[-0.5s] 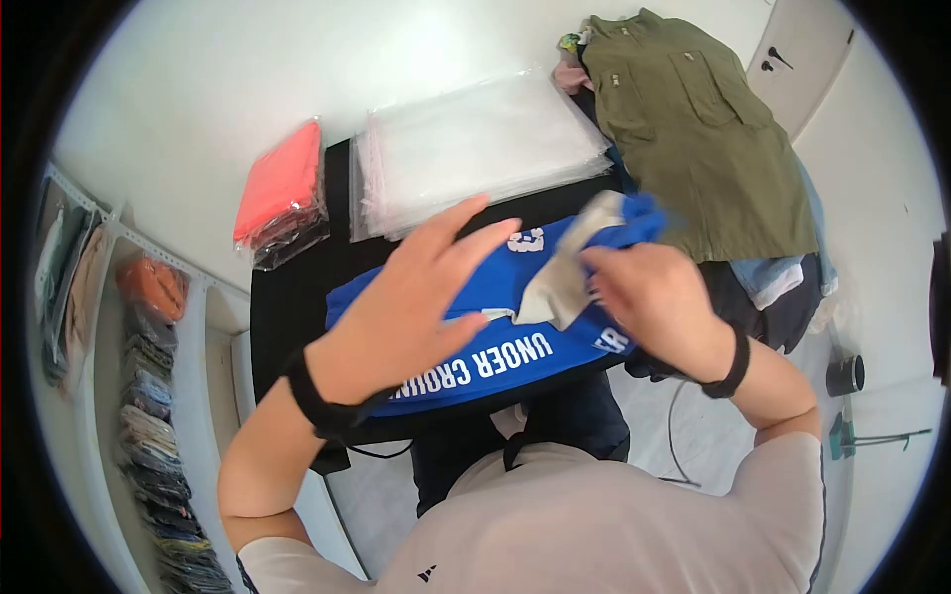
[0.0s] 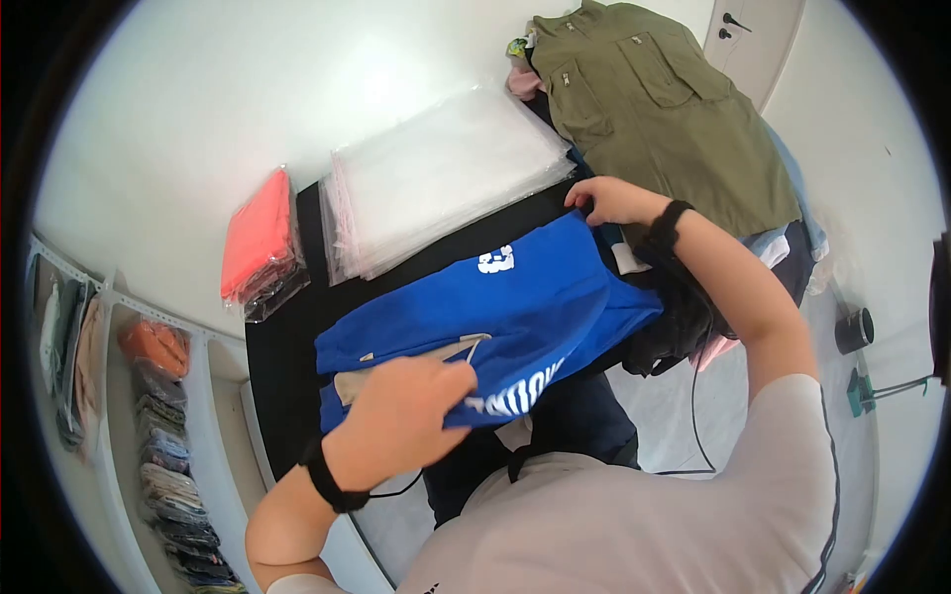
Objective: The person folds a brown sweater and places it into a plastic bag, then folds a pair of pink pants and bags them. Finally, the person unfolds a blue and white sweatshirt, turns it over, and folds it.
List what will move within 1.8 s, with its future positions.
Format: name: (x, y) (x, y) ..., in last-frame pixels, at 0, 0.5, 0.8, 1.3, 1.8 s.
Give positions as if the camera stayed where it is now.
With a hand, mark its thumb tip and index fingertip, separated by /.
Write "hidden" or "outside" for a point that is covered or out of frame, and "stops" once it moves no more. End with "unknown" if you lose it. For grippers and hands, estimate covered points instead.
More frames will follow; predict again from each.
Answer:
left hand: (461, 426)/(461, 395) (533, 513)/(543, 465) (513, 470)/(514, 415) (481, 426)/(453, 355) (564, 478)/(586, 408)
right hand: (587, 215)/(571, 205) (588, 228)/(558, 210) (570, 233)/(557, 210) (581, 219)/(569, 202) (593, 237)/(563, 216)

